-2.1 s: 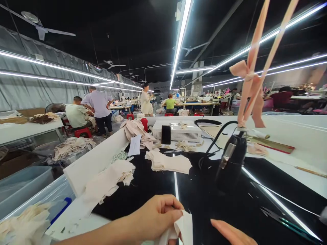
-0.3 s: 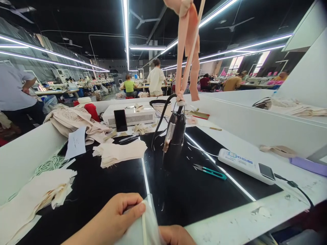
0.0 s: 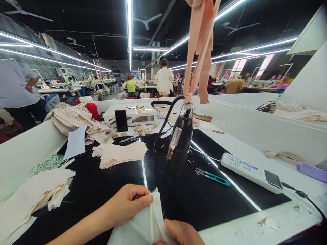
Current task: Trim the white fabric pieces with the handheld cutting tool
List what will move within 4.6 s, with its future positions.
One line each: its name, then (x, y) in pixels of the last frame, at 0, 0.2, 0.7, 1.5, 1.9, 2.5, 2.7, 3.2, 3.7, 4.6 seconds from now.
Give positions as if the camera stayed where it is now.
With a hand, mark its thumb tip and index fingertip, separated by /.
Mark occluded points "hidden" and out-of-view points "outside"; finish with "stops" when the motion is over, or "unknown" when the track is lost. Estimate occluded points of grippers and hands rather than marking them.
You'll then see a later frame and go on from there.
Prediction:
white fabric piece: (147, 223) (150, 211) (163, 211) (169, 227) (171, 227) (171, 227) (170, 226) (170, 226) (162, 222) (169, 229)
left hand: (157, 196)/(146, 209) (149, 185)/(154, 180) (158, 212)/(164, 211) (164, 216)/(169, 212) (166, 211)/(170, 206) (171, 210)/(170, 206) (170, 208)/(170, 205) (169, 210)/(167, 210) (162, 203)/(163, 194) (165, 209)/(166, 214)

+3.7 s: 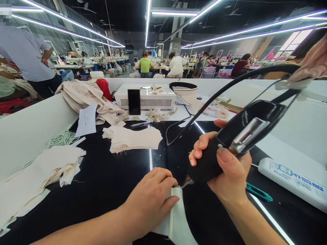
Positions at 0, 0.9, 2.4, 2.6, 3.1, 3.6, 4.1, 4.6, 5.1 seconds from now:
black handheld electric cutting tool: (238, 140) (240, 144) (242, 145) (244, 147) (241, 147) (252, 148) outside outside outside
white fabric piece: (175, 219) (183, 231) (182, 233) (182, 233) (183, 234) (180, 229) (157, 189) (154, 189) (154, 189)
left hand: (176, 198)/(177, 190) (181, 208)/(179, 212) (178, 210)/(179, 209) (179, 212)/(180, 209) (180, 208)/(181, 208) (173, 202)/(178, 203) (185, 216)/(185, 206) outside/(194, 218) outside/(195, 221)
right hand: (215, 147)/(214, 142) (216, 154)/(218, 130) (210, 152)/(218, 131) (212, 155)/(220, 132) (209, 157)/(217, 134) (205, 157)/(223, 140) (254, 183)/(268, 173) (267, 198)/(278, 161) (264, 195)/(280, 161)

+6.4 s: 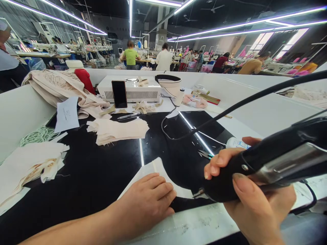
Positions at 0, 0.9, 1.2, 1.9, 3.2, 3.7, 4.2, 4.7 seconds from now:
black handheld electric cutting tool: (278, 158) (268, 148) (269, 147) (272, 151) (274, 154) (239, 137) (222, 135) (215, 129)
white fabric piece: (152, 174) (157, 176) (158, 176) (156, 174) (161, 174) (163, 185) (155, 191) (153, 192)
left hand: (179, 208)/(176, 195) (184, 211)/(182, 202) (185, 211)/(184, 202) (179, 208)/(178, 198) (172, 197)/(174, 190) (155, 186)/(161, 192) (166, 182)/(171, 172) (166, 187)/(168, 174)
right hand: (232, 168)/(244, 142) (224, 159)/(239, 129) (217, 155)/(234, 130) (227, 159)/(243, 134) (226, 161)/(240, 136) (206, 137)/(220, 138) (200, 136)/(211, 132) (193, 136)/(205, 132)

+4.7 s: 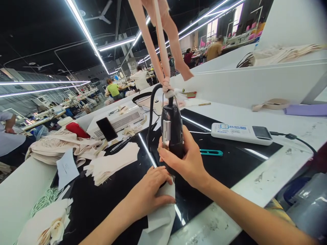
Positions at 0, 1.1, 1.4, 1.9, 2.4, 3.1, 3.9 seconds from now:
black handheld electric cutting tool: (172, 136) (174, 145) (171, 149) (174, 147) (175, 147) (181, 153) (186, 159)
white fabric piece: (162, 214) (162, 219) (162, 221) (162, 221) (166, 213) (157, 220) (163, 224)
left hand: (174, 203)/(171, 188) (178, 214)/(179, 175) (177, 212)/(179, 172) (180, 214)/(178, 173) (166, 212)/(169, 206) (155, 194)/(166, 188) (160, 195)/(167, 190)
right hand: (157, 149)/(167, 141) (157, 158)/(165, 147) (156, 165)/(163, 151) (157, 161)/(165, 148) (157, 163)/(166, 151) (159, 168)/(167, 154) (172, 167)/(175, 142)

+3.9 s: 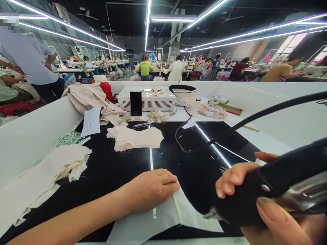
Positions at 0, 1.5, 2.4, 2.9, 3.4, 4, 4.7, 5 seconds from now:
black handheld electric cutting tool: (286, 187) (244, 144) (267, 154) (257, 157) (324, 175) (298, 184) (280, 172) (267, 169)
white fabric piece: (166, 214) (167, 215) (174, 217) (173, 218) (173, 212) (159, 188) (159, 191) (157, 188)
left hand: (172, 188)/(179, 188) (170, 192)/(178, 191) (181, 204)/(184, 202) (177, 204)/(184, 203) (175, 202)/(182, 203) (188, 213)/(190, 208) (191, 215)/(191, 211) (189, 212)/(191, 210)
right hand: (253, 185)/(256, 156) (209, 147)/(222, 133) (223, 159)/(234, 141) (215, 162)/(226, 144) (256, 177)/(262, 154) (228, 179)/(253, 180) (220, 171)/(239, 166) (217, 165)/(230, 162)

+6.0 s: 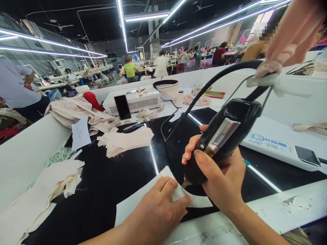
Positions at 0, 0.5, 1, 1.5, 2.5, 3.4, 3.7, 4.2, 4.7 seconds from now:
black handheld electric cutting tool: (223, 138) (220, 137) (202, 133) (167, 123) stops
white fabric piece: (153, 188) (154, 188) (182, 193) (131, 178) (131, 142) (123, 142) stops
white fabric piece: (41, 189) (41, 189) (41, 189) (41, 189) (41, 189) (40, 203) (80, 185) (132, 203) (131, 202)
left hand: (188, 202)/(188, 199) (186, 205)/(188, 199) (178, 180)/(174, 182) (135, 143)/(140, 138) (122, 138)/(120, 138) (59, 163)/(61, 169) (84, 167)/(88, 174) (136, 178)/(140, 188) (147, 177)/(143, 183)

